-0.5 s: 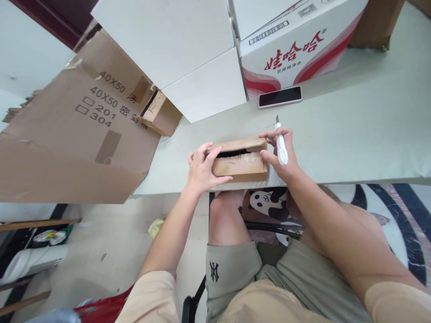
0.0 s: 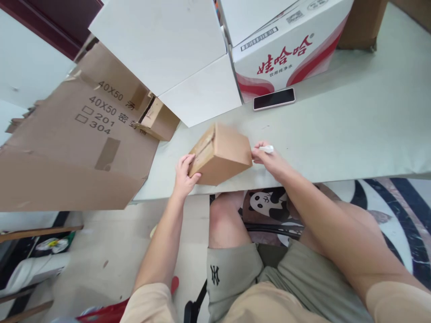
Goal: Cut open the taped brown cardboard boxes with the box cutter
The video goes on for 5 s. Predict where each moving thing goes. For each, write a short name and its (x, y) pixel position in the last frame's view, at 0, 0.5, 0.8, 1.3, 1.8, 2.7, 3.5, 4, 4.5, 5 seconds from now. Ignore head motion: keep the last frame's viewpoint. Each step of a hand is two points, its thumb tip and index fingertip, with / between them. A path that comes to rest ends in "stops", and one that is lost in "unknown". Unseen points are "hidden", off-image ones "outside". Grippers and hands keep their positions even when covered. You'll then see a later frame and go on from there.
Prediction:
small taped brown cardboard box: (221, 154) (239, 161) (246, 171) (261, 177) (260, 178) (268, 191) (276, 194) stops
white box cutter: (265, 149) (263, 172) (266, 165) (283, 159) (297, 144) (273, 134) (254, 140) (260, 124) (251, 138) (239, 152)
left hand: (200, 175)/(195, 156) (235, 186)/(235, 175) (225, 157)/(220, 146) (235, 157)/(232, 150) (235, 157)/(231, 150) (248, 162)/(247, 153) (252, 164)/(252, 154) (252, 164)/(251, 154) (252, 164)/(251, 154) (252, 163)/(254, 160)
right hand: (250, 149)/(256, 150) (245, 180)/(242, 165) (246, 166)/(253, 160) (256, 151)/(252, 155) (255, 155)/(260, 155) (258, 156)/(254, 151) (256, 159)/(249, 159) (254, 151)/(251, 148) (252, 159)/(245, 155) (250, 167)/(242, 166)

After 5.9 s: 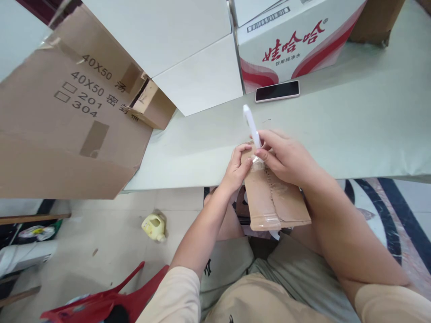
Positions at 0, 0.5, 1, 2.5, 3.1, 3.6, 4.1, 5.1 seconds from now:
small taped brown cardboard box: (275, 188) (274, 185) (272, 173) (284, 160) (287, 159) (285, 170) (237, 166) (242, 159)
white box cutter: (253, 129) (299, 119) (323, 170) (262, 182) (261, 177) (358, 259) (298, 194) (310, 176)
left hand: (252, 157)/(251, 149) (252, 159)/(250, 149) (243, 151)/(242, 146) (247, 155)/(251, 155) (248, 159)/(253, 153) (244, 158)/(249, 152) (209, 167)/(214, 166) (235, 191)/(229, 174)
right hand: (256, 151)/(251, 150) (269, 133)/(271, 132) (268, 157)/(273, 149) (252, 180)/(256, 167) (255, 172)/(260, 167) (313, 237)/(305, 220) (274, 189)/(281, 178) (283, 176)/(298, 169)

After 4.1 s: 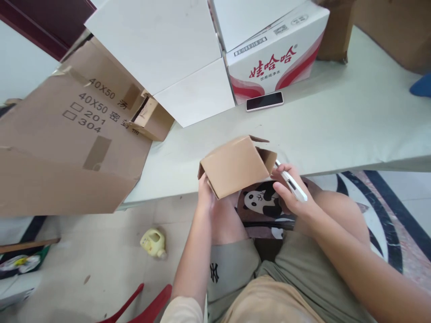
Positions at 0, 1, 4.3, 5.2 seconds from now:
small taped brown cardboard box: (236, 166) (241, 159) (221, 186) (275, 145)
white box cutter: (292, 184) (301, 168) (281, 170) (347, 178)
left hand: (211, 169)/(215, 169) (236, 189)/(229, 175) (173, 191)/(181, 182) (212, 158)/(218, 157)
right hand: (271, 182)/(276, 173) (278, 171)/(290, 164) (262, 168)/(266, 169) (312, 159)/(314, 165)

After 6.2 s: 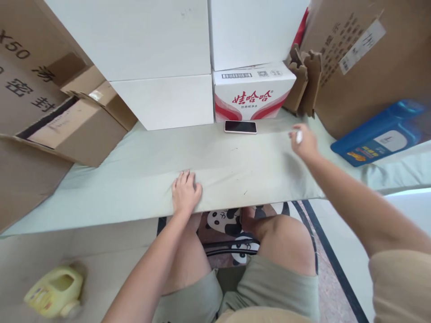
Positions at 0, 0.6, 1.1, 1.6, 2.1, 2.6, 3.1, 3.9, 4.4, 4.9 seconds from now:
small taped brown cardboard box: (77, 131) (77, 131) (77, 137) (154, 173) (231, 191) (228, 183) (227, 189) hidden hidden (202, 199)
white box cutter: (298, 136) (248, 173) (248, 173) (246, 171) (277, 180) (257, 176) (267, 179) (253, 196) (276, 193) (271, 193)
left hand: (195, 184)/(193, 174) (168, 174)/(169, 166) (92, 148)/(70, 141) (132, 180)/(131, 181) (199, 202)/(205, 211) (190, 199)/(179, 197) (204, 206)/(207, 180) unknown
right hand: (288, 131)/(283, 128) (242, 172)/(241, 171) (242, 173)/(241, 173) (232, 169)/(236, 161) (255, 180)/(256, 176) (237, 177)/(245, 171) (248, 170)/(252, 169) (238, 199)/(231, 187) (279, 188)/(253, 175) (264, 185)/(247, 177)

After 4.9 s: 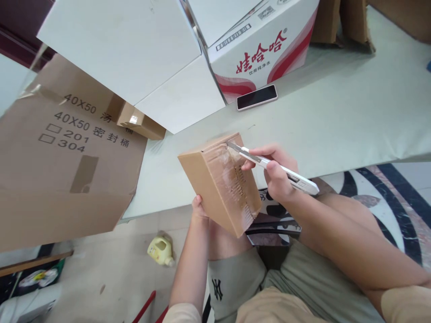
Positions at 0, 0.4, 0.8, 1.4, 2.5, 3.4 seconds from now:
small taped brown cardboard box: (221, 184) (218, 174) (199, 165) (206, 145) (205, 168) (208, 170)
white box cutter: (277, 170) (269, 180) (260, 159) (262, 155) (234, 186) (245, 172)
left hand: (197, 194)/(216, 180) (193, 190)/(213, 175) (200, 174)/(213, 166) (185, 187)/(175, 176) (186, 201)/(179, 193) (196, 197)/(184, 186)
right hand: (265, 162)/(248, 156) (248, 173)/(238, 172) (241, 155)/(242, 153) (241, 161)/(246, 149) (225, 193)/(228, 183) (228, 183)/(240, 169)

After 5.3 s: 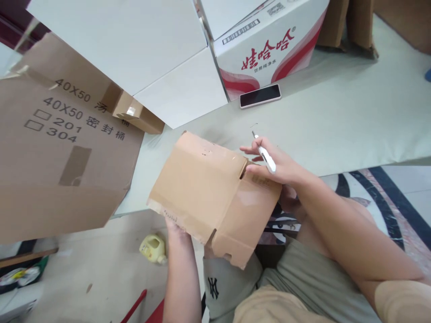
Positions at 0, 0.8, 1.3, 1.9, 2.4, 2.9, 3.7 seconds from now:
small taped brown cardboard box: (360, 25) (360, 25) (360, 25) (360, 25) (319, 10) (331, 1) (331, 1)
small taped brown cardboard box: (214, 197) (203, 162) (263, 92) outside (329, 3) outside outside
white box cutter: (265, 155) (267, 157) (331, 77) outside (354, 42) (346, 39) (308, 137)
left hand: (166, 200)/(178, 193) (179, 178)/(181, 171) (215, 174)/(215, 165) (213, 173)/(213, 167) (212, 176)/(213, 165) (212, 175)/(213, 167) (223, 168)/(224, 162)
right hand: (244, 170)/(255, 156) (239, 157)/(246, 160) unknown

